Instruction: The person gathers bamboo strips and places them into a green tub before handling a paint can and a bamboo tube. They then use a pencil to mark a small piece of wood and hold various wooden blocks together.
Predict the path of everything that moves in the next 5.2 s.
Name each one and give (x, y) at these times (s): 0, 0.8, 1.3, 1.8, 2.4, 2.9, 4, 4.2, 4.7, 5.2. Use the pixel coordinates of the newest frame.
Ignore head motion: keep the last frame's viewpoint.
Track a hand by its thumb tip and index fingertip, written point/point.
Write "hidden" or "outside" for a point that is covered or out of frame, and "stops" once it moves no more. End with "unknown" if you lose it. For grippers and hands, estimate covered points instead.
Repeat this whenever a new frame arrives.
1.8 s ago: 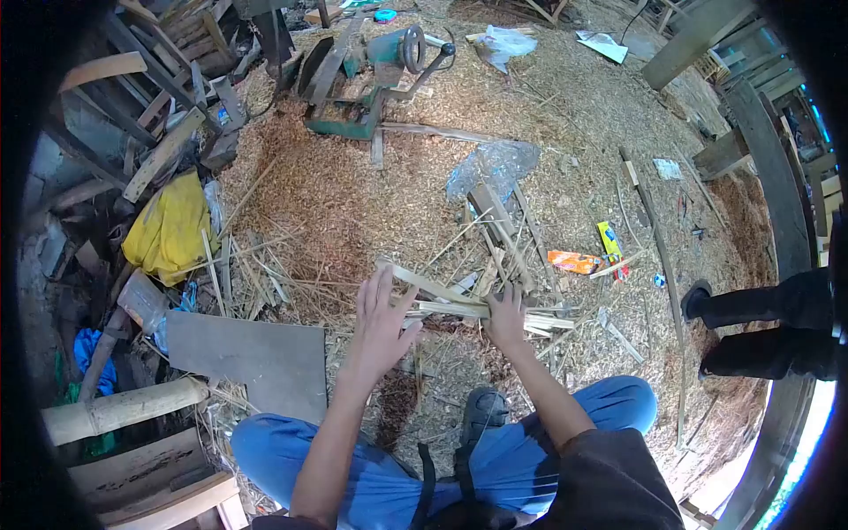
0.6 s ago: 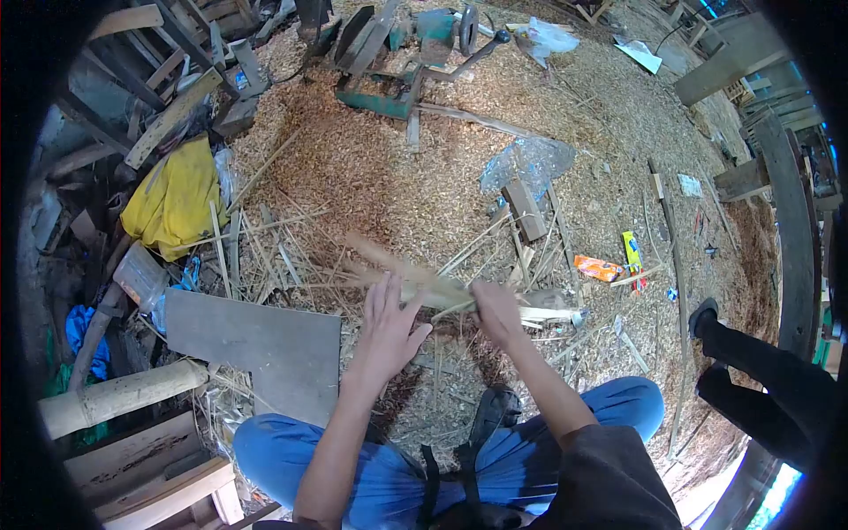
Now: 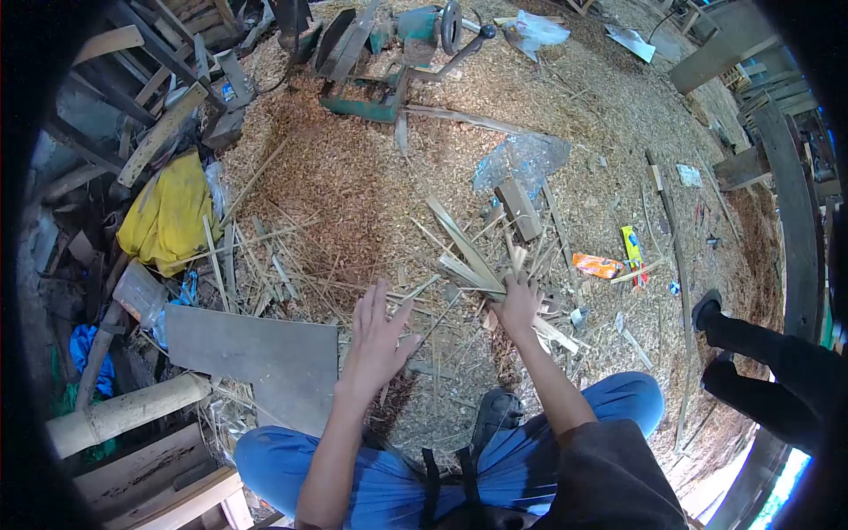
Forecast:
bundle of bamboo strips: (493, 281) (385, 313) (315, 351) (290, 295) (329, 333) (363, 344) (384, 340) (354, 340) (329, 320) (337, 328)
left hand: (416, 337)/(410, 299) (369, 335)/(356, 317) (252, 330)/(243, 321) (227, 336)/(216, 324) (321, 361)/(289, 301) (355, 370)/(332, 304) (350, 358)/(352, 330) (312, 355)/(309, 325) (296, 360)/(275, 322) (320, 371)/(293, 319)
right hand: (490, 306)/(506, 279) (415, 327)/(400, 284) (346, 354)/(314, 325) (306, 299)/(302, 271) (351, 321)/(333, 304) (392, 331)/(371, 309) (422, 346)/(405, 316) (381, 350)/(368, 324) (339, 345)/(339, 289) (353, 345)/(346, 306)

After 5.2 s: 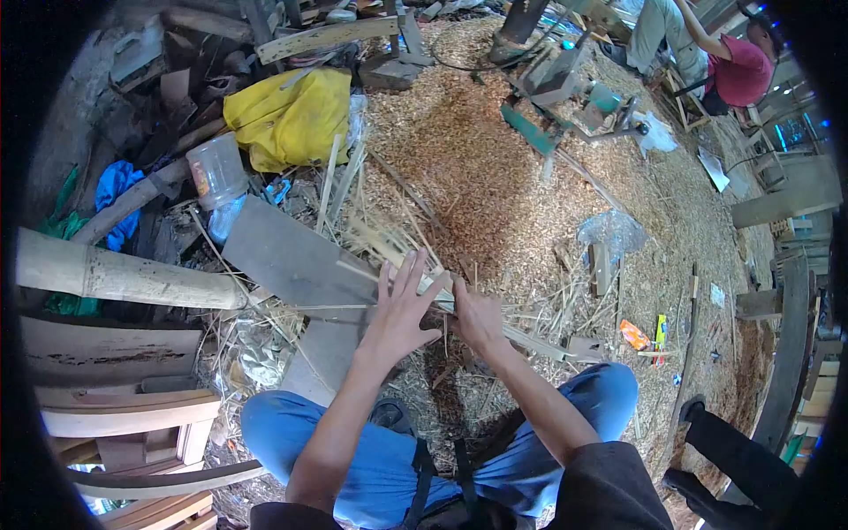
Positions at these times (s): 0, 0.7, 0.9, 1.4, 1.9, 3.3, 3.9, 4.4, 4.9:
bundle of bamboo strips: (444, 299) (521, 339) (525, 342) (525, 335) (521, 334) hidden hidden hidden hidden
left hand: (435, 330)/(444, 272) (509, 354)/(552, 296) (503, 353)/(547, 306) (492, 341)/(527, 307) (495, 341)/(528, 309) unknown
right hand: (452, 321)/(462, 284) (525, 350)/(530, 312) (533, 347)/(536, 314) (534, 341)/(543, 295) (527, 353)/(537, 302) unknown

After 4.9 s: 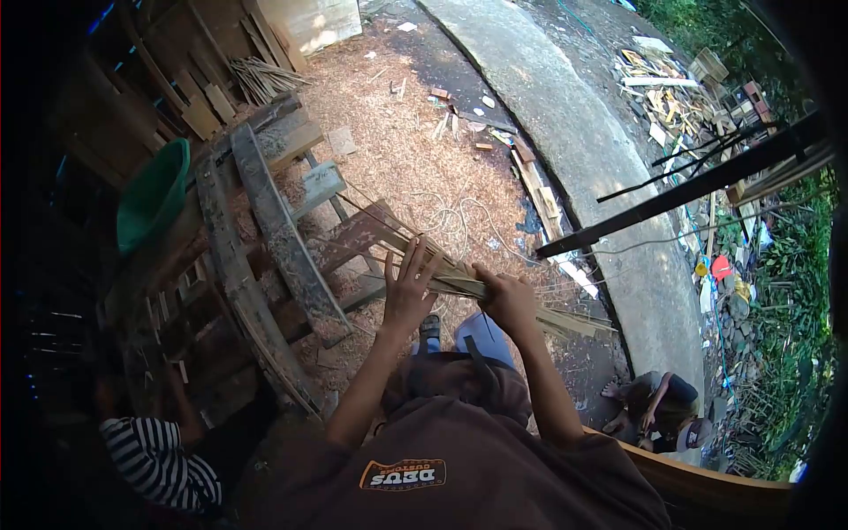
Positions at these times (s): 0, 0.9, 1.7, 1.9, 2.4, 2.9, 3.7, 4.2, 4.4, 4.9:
bundle of bamboo strips: (461, 281) (379, 52) (284, 12) (255, 25) (209, 50) (171, 86) (139, 166) (147, 189) (145, 189) (144, 198)
left hand: (436, 292)/(440, 252) (369, 65)/(361, 46) (279, 26)/(269, 12) (254, 38)/(242, 27) (213, 57)/(199, 57) (178, 90)/(164, 94) (151, 152)/(142, 163) (155, 164)/(149, 177) (159, 160)/(155, 170) (161, 168)/(159, 176)
right hand: (485, 294)/(478, 268) (400, 47)/(384, 43) (296, 7)/(285, 7) (262, 16)/(256, 18) (214, 43)/(204, 49) (175, 81)/(165, 90) (136, 167)/(137, 174) (146, 195)/(148, 197) (139, 194)/(139, 200) (135, 198)/(135, 207)

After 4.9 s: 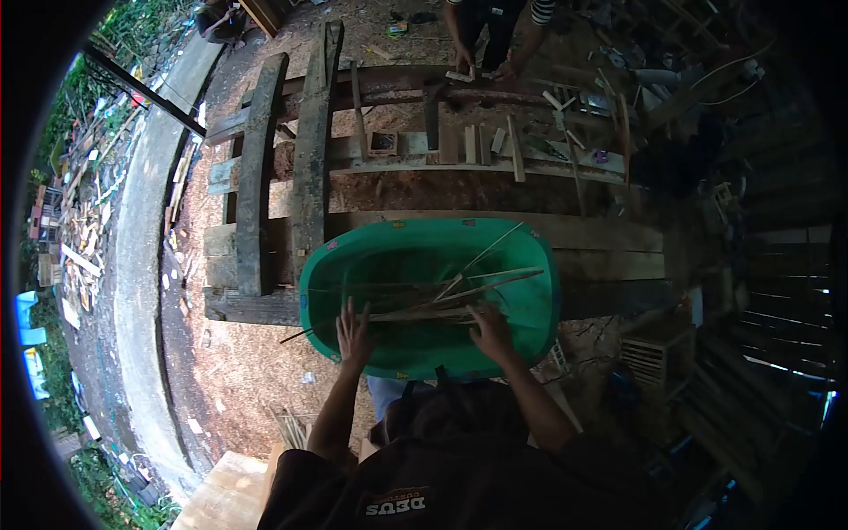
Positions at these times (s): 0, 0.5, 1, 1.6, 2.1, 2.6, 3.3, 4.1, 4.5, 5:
bundle of bamboo strips: (437, 305) (446, 306) (450, 302) (450, 305) (454, 298) (435, 295) (432, 300) (442, 314) (446, 313) (431, 312)
left hand: (375, 333)/(366, 303) (395, 315)/(399, 310) (393, 328)/(394, 305) (396, 326)/(399, 321) (411, 313)/(412, 302) (390, 323)/(388, 305) (361, 309)/(356, 283) (377, 331)/(377, 314) (371, 318)/(370, 306) (379, 318)/(378, 306)
right hand: (473, 330)/(470, 304) (470, 339)/(467, 317) (504, 322)/(507, 296) (507, 320)/(504, 316) (509, 317)/(506, 313) (485, 308)/(483, 295) (484, 285)/(482, 264) (493, 303)/(493, 301) (493, 303)/(493, 301) (474, 297)/(474, 289)

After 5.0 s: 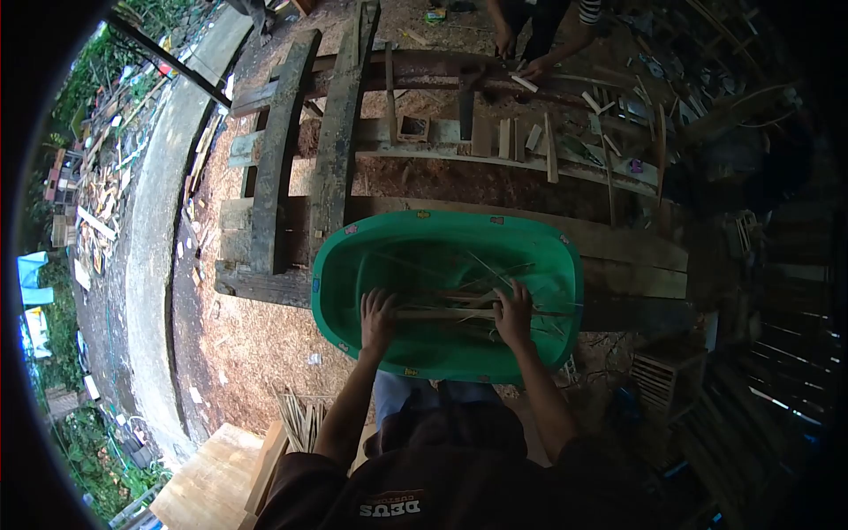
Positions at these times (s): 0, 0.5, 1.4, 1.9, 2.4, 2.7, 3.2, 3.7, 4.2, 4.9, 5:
bundle of bamboo strips: (448, 309) (475, 309) (463, 307) (463, 307) hidden hidden hidden hidden hidden hidden hidden
left hand: (394, 310)/(394, 298) (422, 346)/(434, 333) (268, 385)/(265, 382) (203, 397)/(201, 394) (150, 328)/(150, 321) (141, 287)/(143, 282) (142, 150)/(146, 148) (210, 51)/(215, 49) outside outside outside
right hand: (495, 299)/(495, 290) (482, 364)/(490, 352) (327, 424)/(335, 422) (241, 407)/(246, 406) (162, 317)/(164, 316) (147, 269)/(149, 268) (157, 129)/(158, 127) (230, 45)/(232, 43) outside outside outside

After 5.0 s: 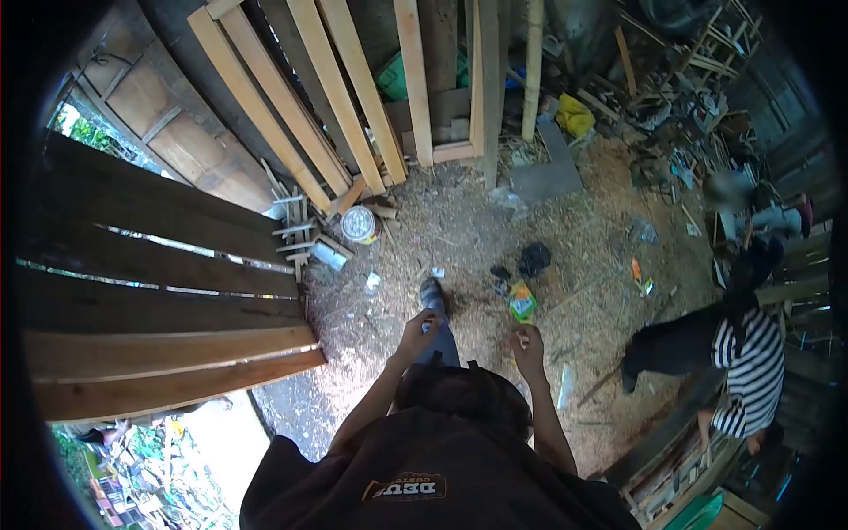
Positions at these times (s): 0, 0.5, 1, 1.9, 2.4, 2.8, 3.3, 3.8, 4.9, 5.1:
paint can with silver lid: (359, 225) (359, 225) (359, 225) (359, 225) (359, 225) (360, 224) (371, 223) (371, 225) (415, 195) (415, 195)
short bamboo tube: (383, 211) (383, 211) (383, 211) (383, 211) (380, 213) (375, 203) (373, 202) (364, 194) stops
left hand: (438, 318)/(438, 310) (408, 206)/(407, 202) (386, 235)/(383, 230) (359, 226)/(349, 217) (357, 217)/(345, 209) (347, 219)/(338, 213) (354, 221)/(349, 220) (351, 223)/(349, 222) (364, 214)/(362, 210) (359, 219)/(357, 215)
right hand: (511, 334)/(514, 327) (456, 201)/(456, 195) (422, 223)/(418, 216) (396, 219)/(390, 209) (393, 221)/(391, 206) (379, 204)/(380, 194) (375, 201)/(373, 188) (370, 210)/(372, 207) (380, 218)/(376, 210) (393, 235)/(385, 229)

